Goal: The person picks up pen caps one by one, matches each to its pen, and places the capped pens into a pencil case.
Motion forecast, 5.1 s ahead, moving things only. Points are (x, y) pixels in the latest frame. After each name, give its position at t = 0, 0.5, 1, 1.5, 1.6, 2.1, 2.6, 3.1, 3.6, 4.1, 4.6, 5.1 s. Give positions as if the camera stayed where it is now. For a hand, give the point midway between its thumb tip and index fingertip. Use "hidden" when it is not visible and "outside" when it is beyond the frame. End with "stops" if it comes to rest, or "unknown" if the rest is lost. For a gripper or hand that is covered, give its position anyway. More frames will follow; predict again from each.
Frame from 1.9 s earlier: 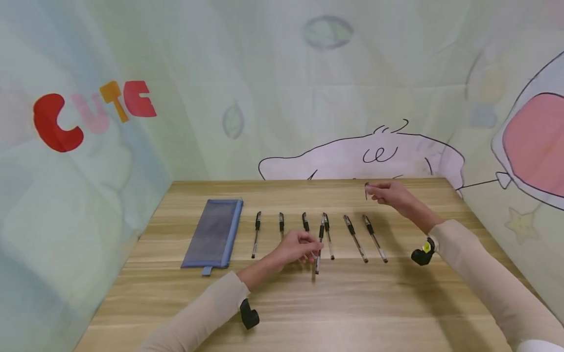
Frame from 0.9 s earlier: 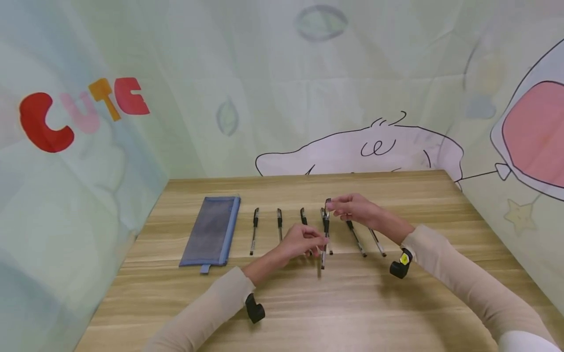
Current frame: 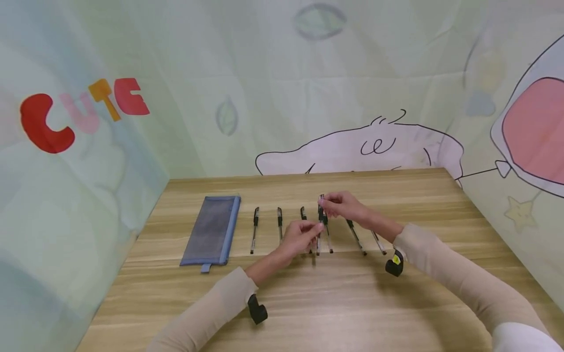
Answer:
black gel pen: (319, 226) (309, 212) (314, 216) (323, 219) (327, 219) (344, 217) (369, 215) (389, 214) (397, 225) stops
clear pen cap with black clip: (322, 201) (316, 189) (318, 193) (326, 196) (329, 196) (347, 193) (368, 192) (383, 195) (389, 209) stops
left hand: (312, 226) (304, 212) (307, 220) (316, 223) (319, 223) (335, 220) (360, 218) (380, 218) (384, 225) (386, 227) (364, 214) (323, 211)
right hand: (310, 205) (305, 195) (307, 197) (315, 198) (319, 198) (342, 195) (366, 188) (388, 182) (396, 190) (398, 197) (392, 202) (381, 202)

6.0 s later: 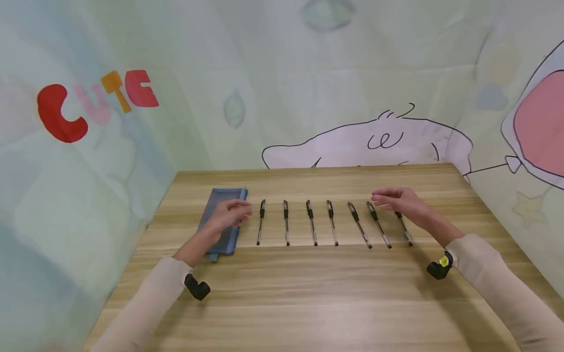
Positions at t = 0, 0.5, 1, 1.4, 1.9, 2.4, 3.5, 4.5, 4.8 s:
left hand: (242, 206) (226, 209) (222, 221) (227, 227) (226, 227) (223, 227) (220, 229) (221, 224) (219, 219)
right hand: (363, 196) (338, 196) (309, 200) (282, 202) (261, 204) (253, 209) (246, 222) stops

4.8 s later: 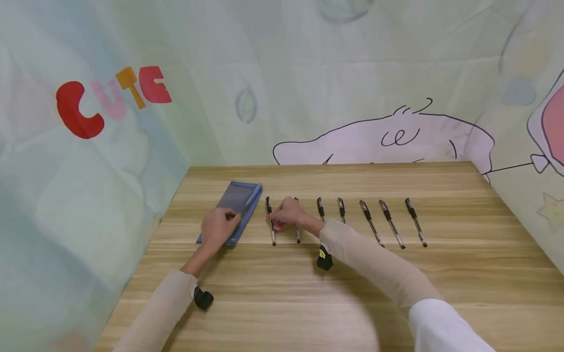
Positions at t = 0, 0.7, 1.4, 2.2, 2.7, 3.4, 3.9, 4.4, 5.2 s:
blue mesh pencil case: (234, 212) (235, 213) (238, 210) (239, 209) (240, 210) (242, 211) stops
black gel pen: (271, 221) (272, 221) (272, 221) (258, 216) (257, 215) (249, 216) (253, 212) (258, 214) (258, 214)
left hand: (230, 216) (236, 216) (234, 211) (235, 212) (234, 212) (233, 213) (242, 213) stops
right hand: (259, 220) (259, 218) (259, 218) (248, 212) (247, 212) (240, 212) (248, 214) (282, 213) (284, 215)

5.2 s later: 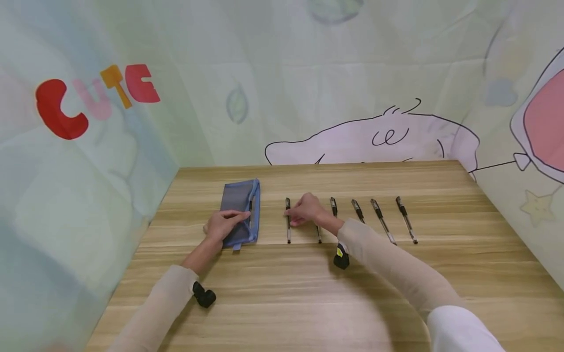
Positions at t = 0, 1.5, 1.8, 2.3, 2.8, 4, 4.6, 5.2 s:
black gel pen: (288, 220) (274, 214) (265, 213) (256, 213) (250, 211) hidden hidden hidden
right hand: (276, 215) (263, 211) (254, 211) (247, 210) (246, 208) (293, 206) (307, 211) (302, 216)

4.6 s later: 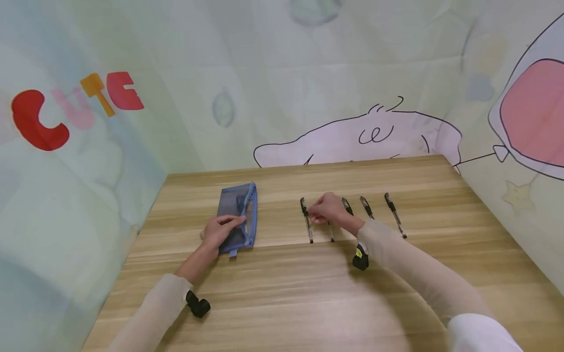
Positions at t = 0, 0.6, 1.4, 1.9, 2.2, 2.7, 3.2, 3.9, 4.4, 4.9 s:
black gel pen: (307, 220) (306, 220) (297, 216) (268, 216) (254, 217) (245, 219) (243, 218) hidden hidden hidden
right hand: (297, 211) (293, 217) (285, 214) (258, 210) (244, 213) (237, 210) (238, 211) (248, 224) (289, 214) (304, 215)

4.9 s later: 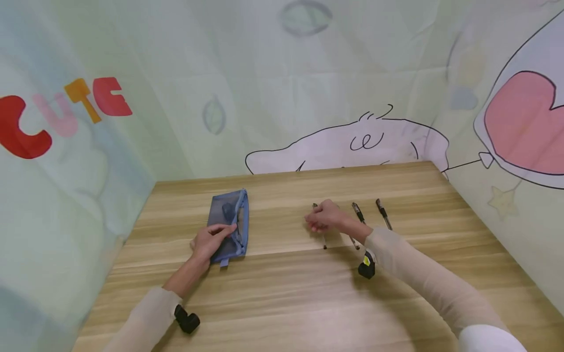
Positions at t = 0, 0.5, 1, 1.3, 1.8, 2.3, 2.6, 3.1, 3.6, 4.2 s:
black gel pen: (320, 226) (321, 226) (320, 226) (319, 226) (309, 227) (271, 229) (252, 231) (241, 228) (234, 228) hidden
right hand: (296, 221) (309, 220) (309, 223) (306, 224) (296, 224) (259, 227) (241, 227) (232, 224) (227, 222) (238, 226)

